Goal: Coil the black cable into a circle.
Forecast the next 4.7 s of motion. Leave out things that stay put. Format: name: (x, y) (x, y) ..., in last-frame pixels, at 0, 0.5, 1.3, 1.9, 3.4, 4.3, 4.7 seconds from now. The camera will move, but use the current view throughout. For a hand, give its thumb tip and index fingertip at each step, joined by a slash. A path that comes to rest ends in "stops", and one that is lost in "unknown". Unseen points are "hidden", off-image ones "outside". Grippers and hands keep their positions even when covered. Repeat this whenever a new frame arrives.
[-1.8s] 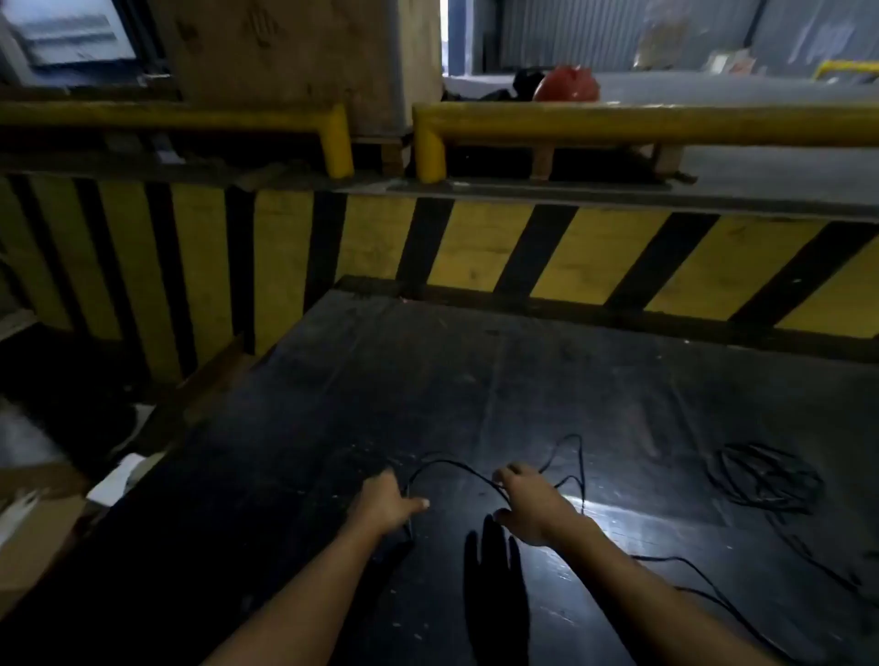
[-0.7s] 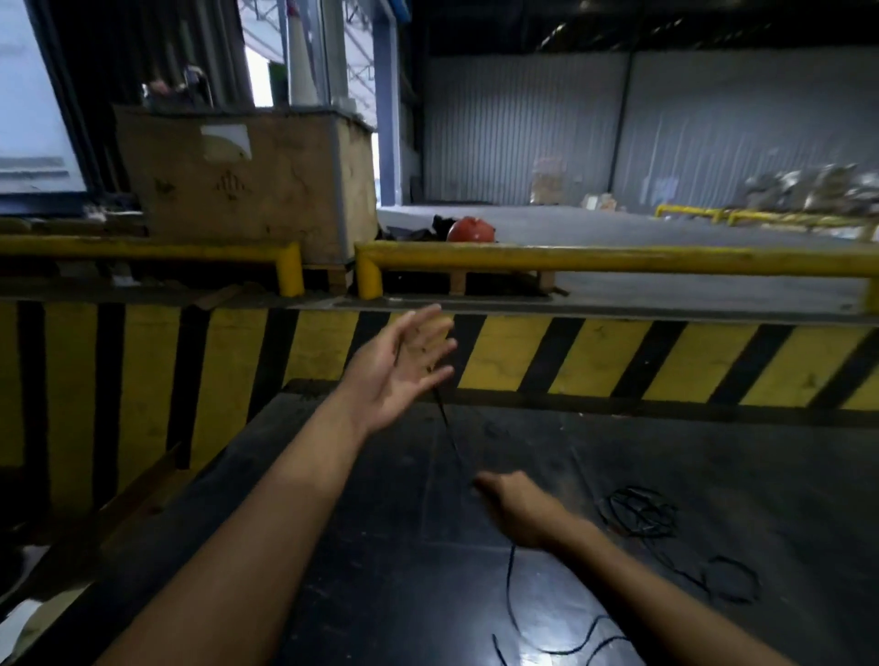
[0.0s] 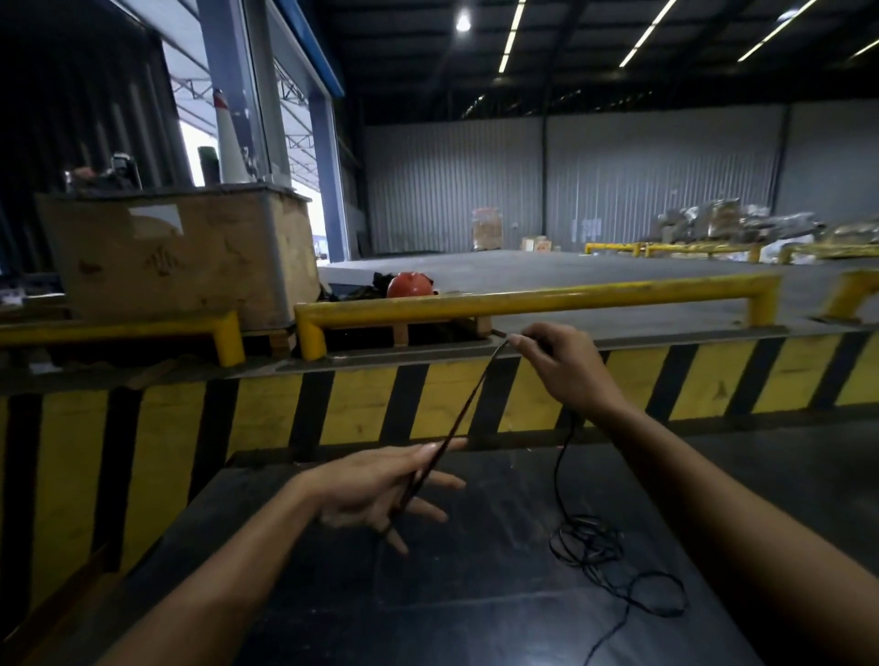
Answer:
black cable: (529, 439) (440, 471) (441, 458) (468, 388) (438, 424) (443, 473) (457, 361)
left hand: (442, 445)/(471, 438) (438, 380)/(445, 360) (419, 330)/(436, 314) (462, 331)/(492, 315) (447, 367)/(484, 371) (471, 421)/(498, 441) (435, 311)/(463, 295)
right hand: (512, 337)/(507, 342) (483, 494)/(495, 513) (459, 554)/(470, 562) (483, 450)/(481, 466) (508, 337)/(508, 352) (490, 412)/(512, 420) (467, 483)/(476, 505)

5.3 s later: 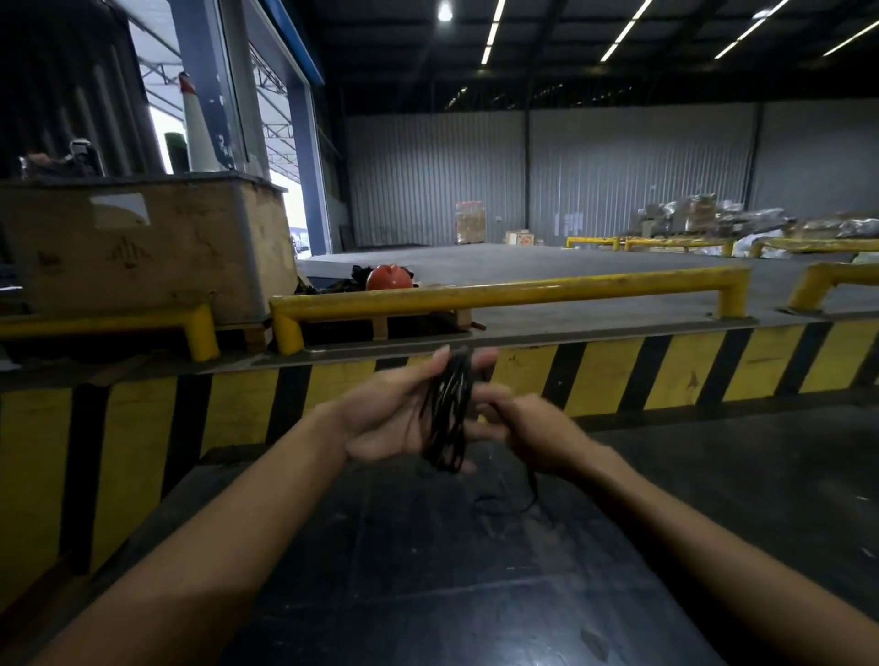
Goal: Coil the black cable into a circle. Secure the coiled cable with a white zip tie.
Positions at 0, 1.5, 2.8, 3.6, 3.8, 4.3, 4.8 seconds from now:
black cable: (448, 412) (410, 432) (470, 502) outside outside outside (480, 576)
white tie strip: hidden hidden hidden outside outside outside (510, 505)
left hand: (446, 353)/(497, 355) (434, 403)/(435, 432) (489, 438)/(489, 502) outside outside outside (513, 509)/(513, 520)
right hand: (479, 413)/(472, 410) (494, 434)/(490, 439) (497, 452)/(504, 475) outside outside outside (518, 486)/(512, 500)

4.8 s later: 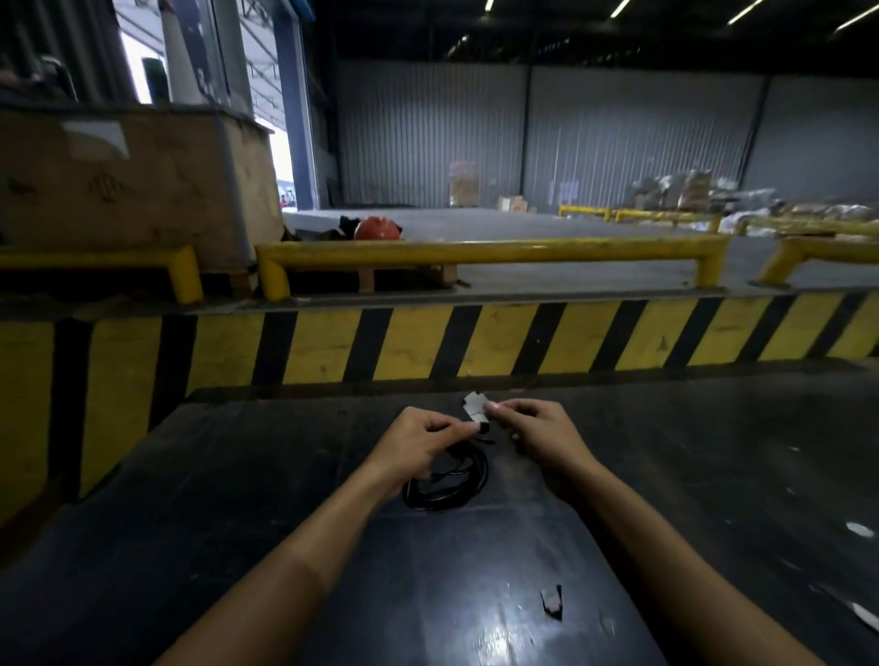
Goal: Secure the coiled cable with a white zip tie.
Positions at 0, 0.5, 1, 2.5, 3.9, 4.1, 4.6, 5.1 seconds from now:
black cable: (448, 475) (437, 449) (427, 427) (443, 436) (469, 514) (466, 550) (446, 584) (450, 551)
white tie strip: (475, 409) (472, 395) (482, 356) (439, 390) (474, 475) (476, 513) hidden hidden
white tie strip: (552, 601) (552, 601) (552, 601) (552, 601) (552, 601) (552, 600) (553, 595) (507, 527)
left hand: (479, 421)/(480, 432) (473, 415)/(475, 417) (449, 372)/(462, 381) (440, 369)/(457, 388) (476, 524)/(463, 508) (459, 552)/(453, 540) (444, 577)/(426, 546) (446, 534)/(453, 524)
right hand: (485, 402)/(480, 415) (482, 390)/(470, 409) (503, 346)/(485, 353) (443, 376)/(452, 399) (480, 486)/(480, 479) (477, 524)/(477, 520) (543, 596)/(554, 602) (511, 533)/(506, 518)

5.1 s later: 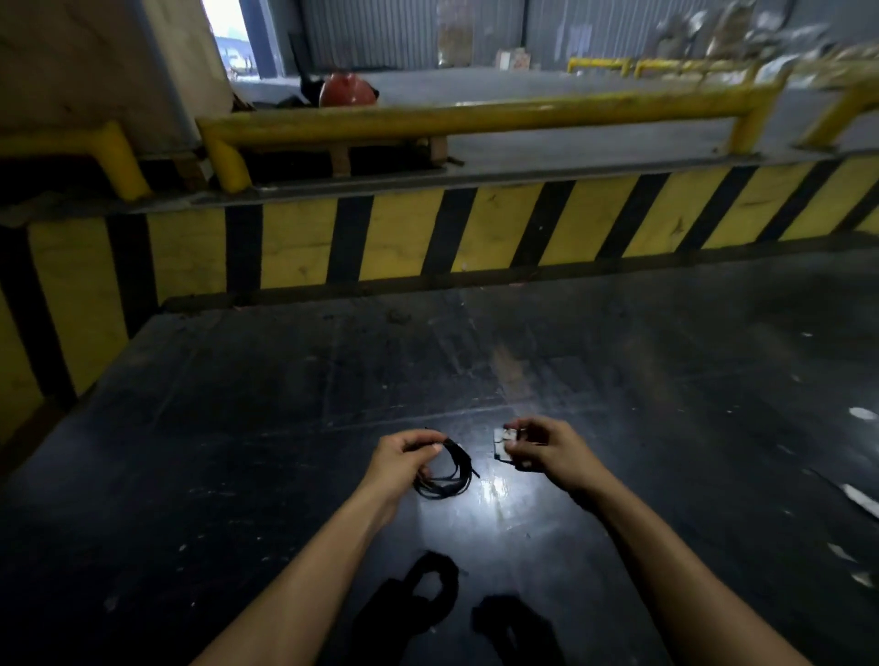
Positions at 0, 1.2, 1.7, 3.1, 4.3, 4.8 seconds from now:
black cable: (444, 468) (557, 381) (540, 363) (539, 328) (537, 338) (537, 377)
white tie strip: (505, 444) (562, 361) (636, 291) (609, 286) hidden (584, 338)
left hand: (439, 452)/(447, 441) (545, 329)/(553, 345) (542, 306)/(544, 327) (519, 318)/(527, 314) (527, 326)/(535, 300) (527, 368)/(535, 321)
right hand: (509, 449)/(504, 432) (551, 353)/(540, 338) (627, 295)/(624, 285) (562, 287)/(551, 269) (544, 319)/(538, 298) (554, 325)/(569, 329)

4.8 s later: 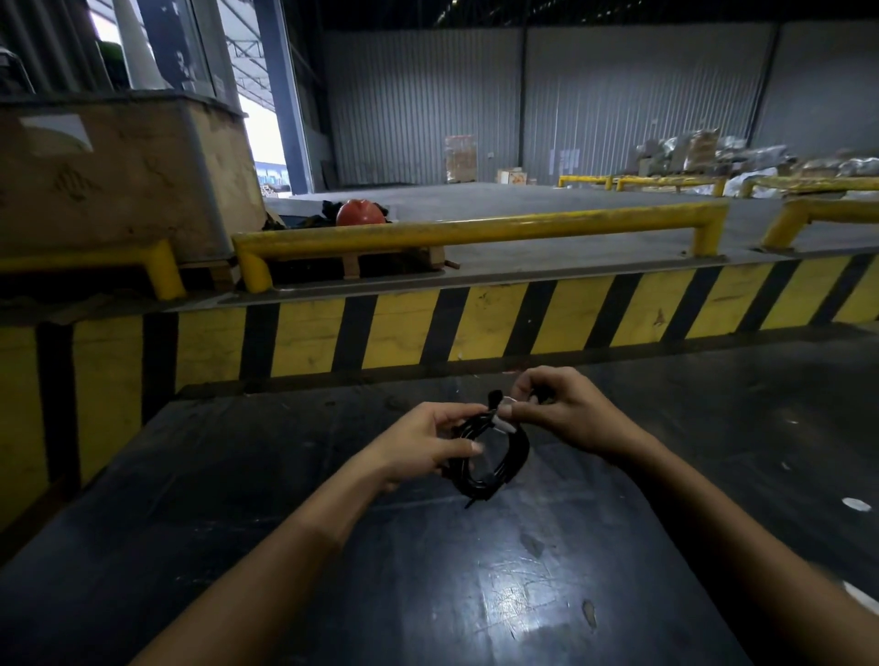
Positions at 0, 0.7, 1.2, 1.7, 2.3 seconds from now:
black cable: (489, 455) (480, 450) (471, 483) (462, 605) (439, 562)
white tie strip: hidden hidden (450, 504) (438, 615) (420, 566)
white tie strip: (503, 419) (501, 421) (511, 459) (494, 592) (464, 551)
left hand: (481, 447)/(491, 405) (460, 483)/(467, 457) (453, 495)/(457, 485) (443, 609)/(443, 600) (427, 566)/(420, 557)
right hand: (499, 408)/(513, 412) (503, 409)/(515, 390) (501, 464)/(515, 446) (484, 594)/(495, 582) (461, 555)/(468, 556)

